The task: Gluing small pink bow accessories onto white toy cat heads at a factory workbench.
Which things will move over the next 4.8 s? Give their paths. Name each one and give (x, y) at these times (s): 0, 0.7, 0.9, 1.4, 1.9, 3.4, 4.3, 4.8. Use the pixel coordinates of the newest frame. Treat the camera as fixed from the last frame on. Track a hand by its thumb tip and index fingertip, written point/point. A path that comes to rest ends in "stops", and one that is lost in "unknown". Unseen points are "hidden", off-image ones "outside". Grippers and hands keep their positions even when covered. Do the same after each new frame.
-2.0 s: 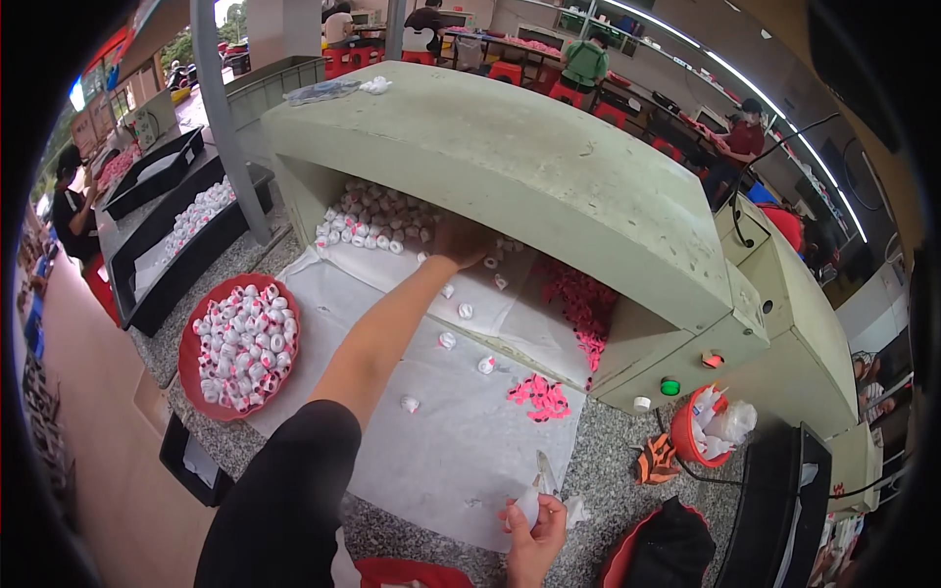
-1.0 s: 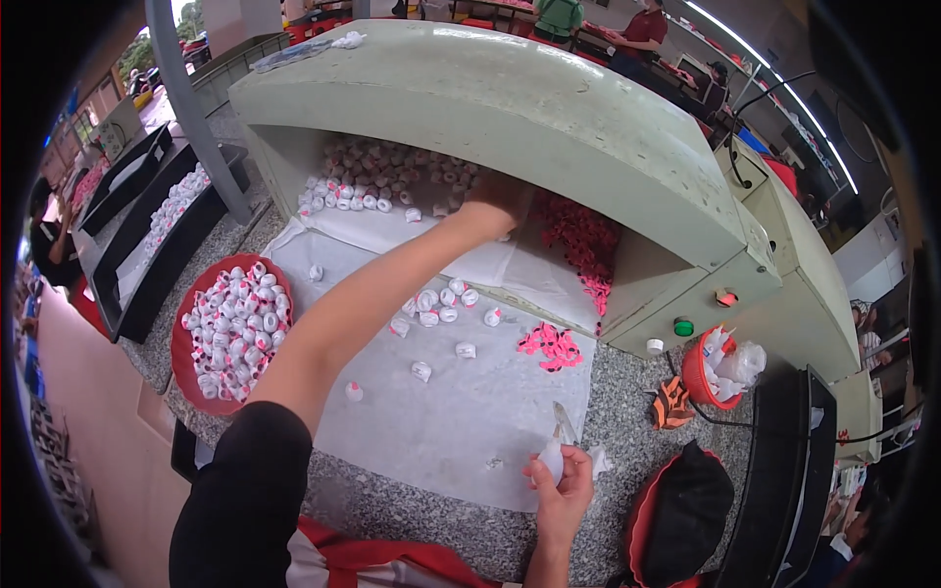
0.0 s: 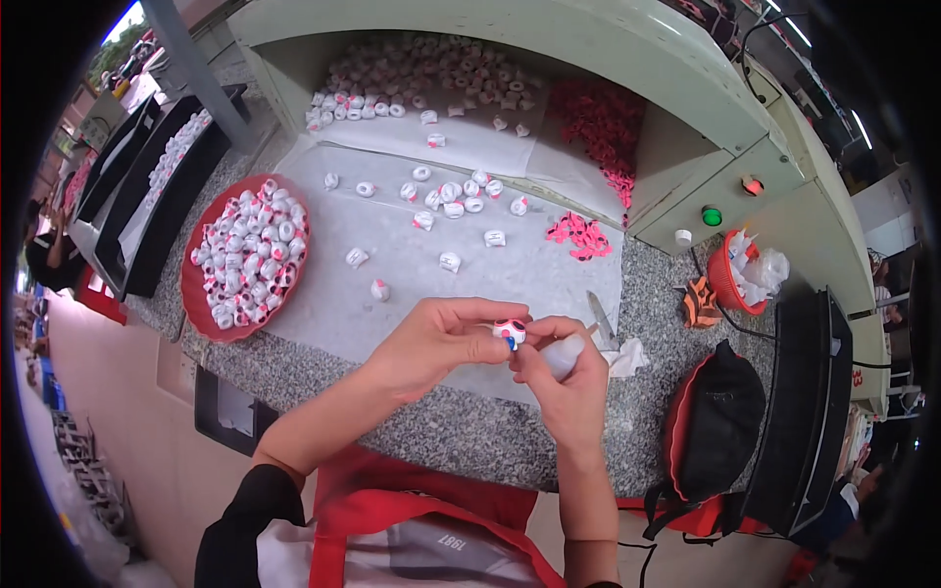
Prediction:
translucent glue squeeze bottle: (563, 353) (552, 351) (546, 359) (541, 357) (562, 379) (546, 396) (549, 351) (545, 353)
white toy cat with blue body: (510, 334) (504, 330) (501, 339) (497, 336) (476, 311) (478, 321) (508, 338) (508, 337)
left hand: (501, 339)/(520, 314) (490, 349)/(500, 301) (487, 356)/(502, 315) (488, 348)/(499, 315) (467, 322)/(472, 286) (468, 327)/(477, 287) (484, 347)/(502, 316) (483, 349)/(502, 317)
right hand: (527, 349)/(537, 327) (514, 341)/(514, 327) (510, 345)/(512, 330) (515, 340)/(516, 333) (541, 382)/(574, 348) (537, 391)/(557, 355) (508, 350)/(513, 320) (505, 347)/(509, 319)

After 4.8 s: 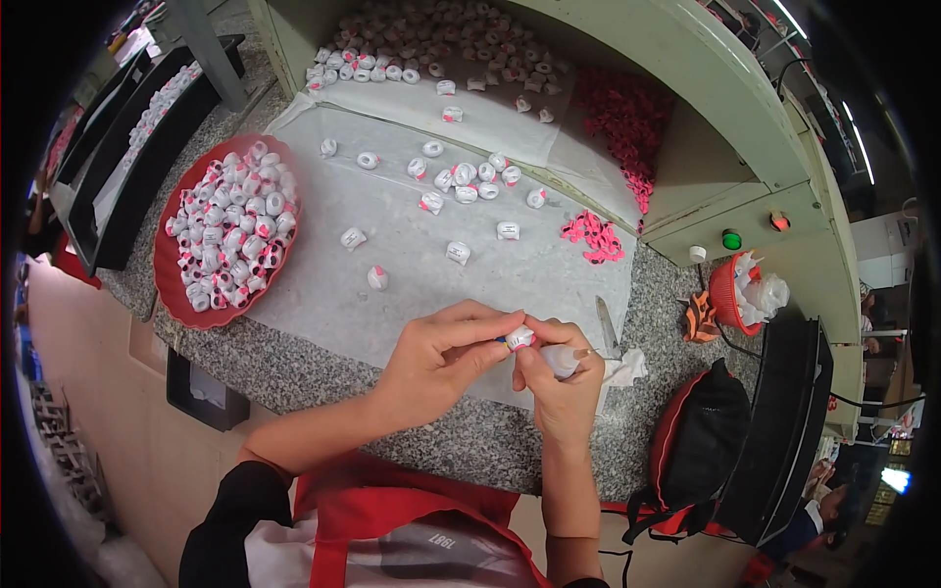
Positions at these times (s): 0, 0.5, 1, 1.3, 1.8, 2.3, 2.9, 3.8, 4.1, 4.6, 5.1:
translucent glue squeeze bottle: (560, 360) (555, 363) (551, 364) (551, 367) (580, 342) (568, 345) (558, 343) (557, 331) (635, 287) (598, 316) (567, 419)
white toy cat with blue body: (519, 338) (514, 339) (509, 332) (507, 332) (529, 348) (509, 334) (216, 227) (224, 205) stops
white toy cat head: (376, 276) (376, 276) (376, 276) (376, 276) (376, 276) (376, 276) (376, 276) (368, 276) (484, 303) (500, 311) (508, 316)
left hand: (496, 353)/(520, 320) (494, 358)/(523, 316) (496, 346)/(516, 309) (490, 324)/(509, 308) (513, 378)/(523, 322) (497, 346)/(493, 317) (225, 248)/(211, 227) (375, 283)/(378, 254) (477, 309)/(492, 273) (495, 333)/(500, 283) (497, 336)/(506, 292)
right hand: (518, 351)/(524, 320) (514, 350)/(523, 325) (513, 352)/(520, 320) (512, 351)/(521, 318) (551, 342)/(542, 328) (529, 343)/(524, 325) (521, 334)/(526, 317) (535, 334)/(550, 304) (620, 285)/(631, 270) (586, 319)/(605, 292) (549, 406)/(581, 386)

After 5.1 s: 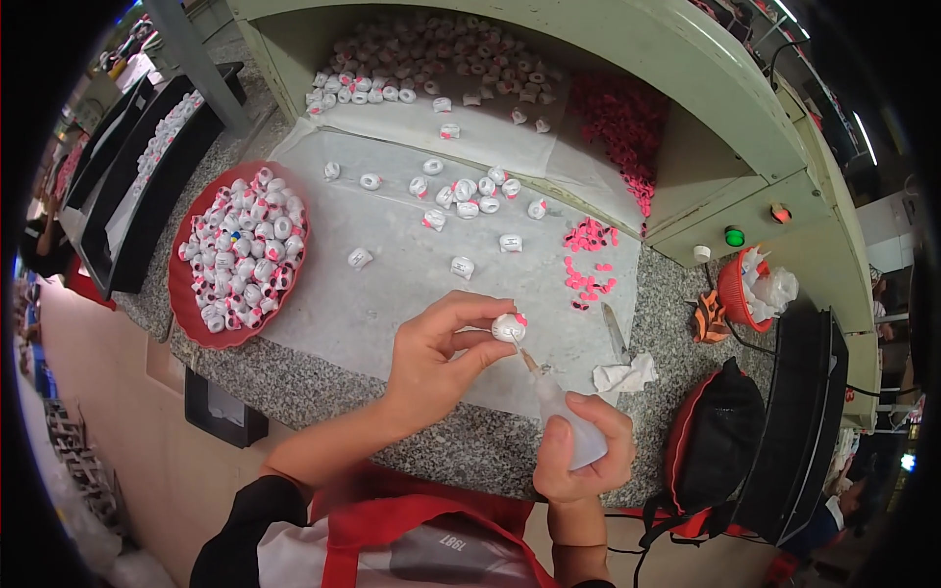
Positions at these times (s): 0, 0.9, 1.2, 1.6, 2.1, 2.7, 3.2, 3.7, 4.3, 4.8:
translucent glue squeeze bottle: (569, 426) (557, 428) (562, 426) (565, 426) (574, 424) (609, 363) (602, 349) (577, 368) (567, 356) (579, 365)
white toy cat head: (509, 328) (503, 327) (501, 325) (504, 328) (505, 327) (493, 313) (510, 327) (519, 348) (516, 329) (522, 354)
small pink bow accessory: hidden hidden hidden hidden hidden hidden (558, 324) (526, 351) (520, 331) hidden
left hand: (500, 348)/(506, 304) (493, 347)/(500, 308) (491, 346)/(499, 308) (494, 348)/(500, 307) (495, 349)/(498, 306) (487, 338)/(491, 297) (503, 347)/(508, 313) (503, 362)/(519, 329) (503, 333)/(513, 313) (508, 368)/(510, 339)
right hand: (551, 415)/(581, 394) (541, 414)/(565, 395) (546, 413)/(570, 395) (549, 412)/(573, 394) (557, 409)/(582, 393) (601, 364)/(601, 351) (564, 337)/(569, 329) (525, 357)/(542, 348) (524, 349)/(538, 324) (530, 361)/(536, 344)

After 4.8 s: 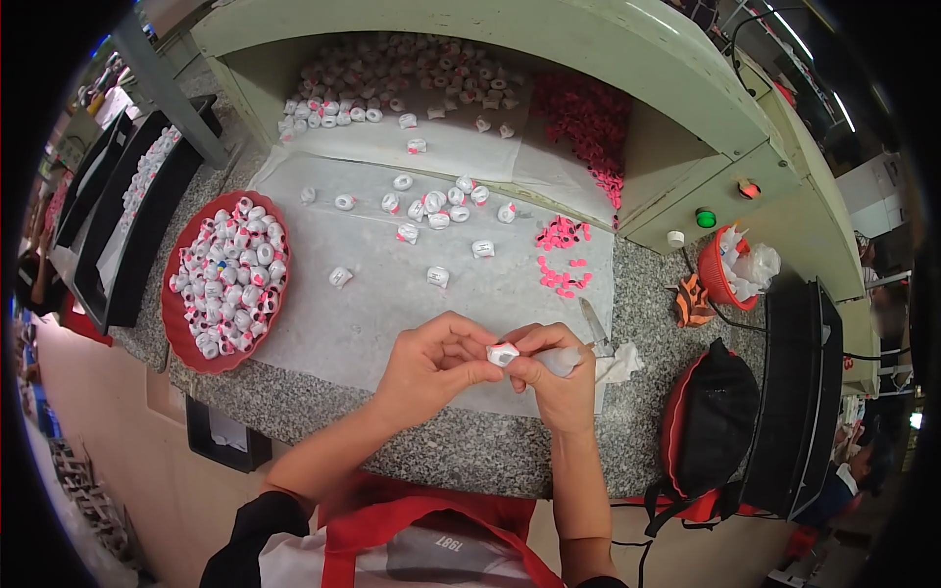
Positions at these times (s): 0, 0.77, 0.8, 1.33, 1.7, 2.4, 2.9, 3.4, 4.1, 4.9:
translucent glue squeeze bottle: (559, 360) (548, 346) (548, 345) (537, 346) (544, 349) (558, 357) (556, 361) (561, 360) (566, 343) (561, 416)
white toy cat head: (501, 354) (496, 334) (496, 332) hidden hidden hidden hidden hidden hidden hidden
white toy cat head: (340, 276) (340, 276) (340, 276) (340, 276) (340, 276) (340, 276) (340, 276) (340, 276) (367, 271) (488, 336)
left hand: (490, 369)/(489, 341) (485, 344)/(487, 322) (485, 342)/(487, 321) (307, 281)/(306, 249) (366, 452)/(368, 458) outside outside (260, 254)/(263, 227) (365, 292)/(381, 260) (482, 356)/(485, 313)
right hand: (511, 360)/(515, 344) (501, 337)/(502, 332) (503, 335)/(505, 330) (504, 336)/(508, 327) (506, 342)/(511, 331) (522, 341)/(523, 336) (520, 342)/(522, 336) (525, 345)/(526, 340) (541, 348)/(569, 308) (542, 412)/(563, 390)

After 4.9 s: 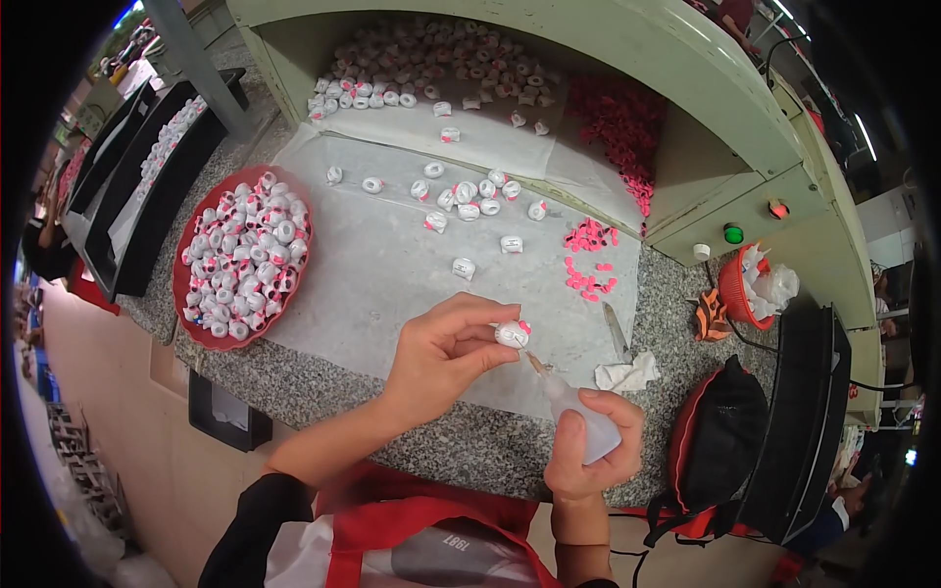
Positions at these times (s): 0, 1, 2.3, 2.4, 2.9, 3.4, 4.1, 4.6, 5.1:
translucent glue squeeze bottle: (582, 420) (579, 426) (587, 413) (605, 392) (604, 300) (580, 366) (576, 371) (564, 373) (577, 368)
white toy cat head: (512, 334) (515, 335) (527, 339) (516, 334) (501, 322) (525, 339) (544, 343) (546, 353) (543, 350)
small pink bow accessory: hidden hidden hidden hidden (591, 283) (517, 345) (529, 345) (523, 342) hidden
left hand: (505, 353)/(513, 309) (501, 352)/(510, 315) (502, 358)/(510, 314) (500, 359)/(508, 315) (500, 336)/(502, 301) (507, 351)/(515, 314) (512, 353)/(523, 328) (504, 336)/(510, 306) (508, 359)/(513, 329)
right hand: (563, 414)/(587, 394) (558, 412)/(583, 394) (576, 407)/(589, 378) (608, 388)/(605, 364) (598, 296)/(602, 292) (533, 351)/(540, 344) (529, 355)/(538, 340) (527, 350)/(542, 332) (528, 357)/(535, 344)

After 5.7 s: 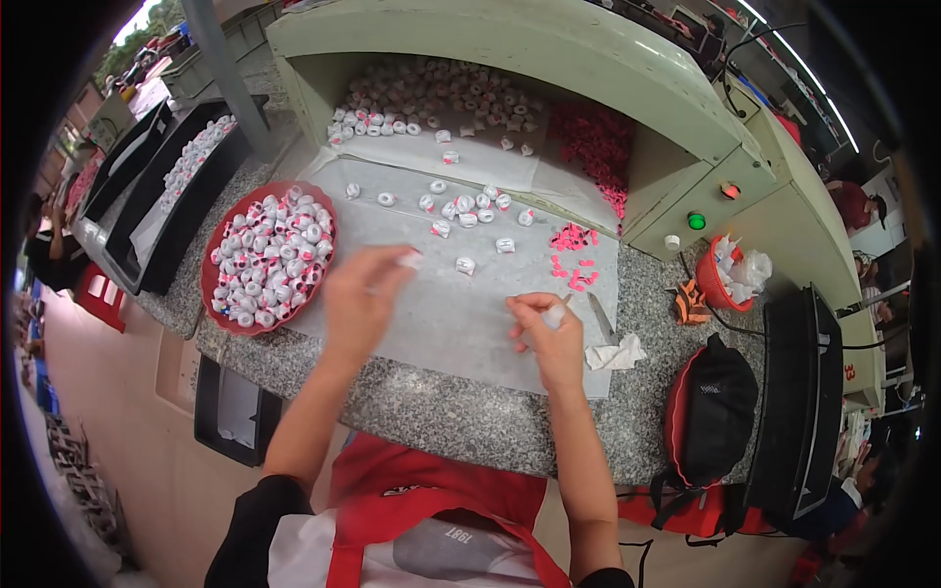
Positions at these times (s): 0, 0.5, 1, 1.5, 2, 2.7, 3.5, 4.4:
translucent glue squeeze bottle: (551, 316) (585, 315) (586, 365) (575, 369) (573, 370) (570, 371) (608, 311) (541, 306)
white toy cat head: (465, 266) (458, 262) (511, 310) (506, 309) (506, 312) (506, 310) (499, 304) (476, 295)
left hand: (395, 269)/(395, 251) (454, 279)/(473, 262) (504, 323)/(510, 288) (506, 328)/(505, 297) (504, 331)/(505, 298) (499, 330)/(502, 296) (495, 325)/(496, 291) (474, 307)/(470, 276)
right hand: (519, 308)/(524, 305) (562, 308)/(579, 287) (573, 360)/(591, 341) (553, 361)/(574, 342) (551, 362)/(570, 344) (551, 361)/(570, 345) (602, 312)/(600, 306) (535, 308)/(538, 308)

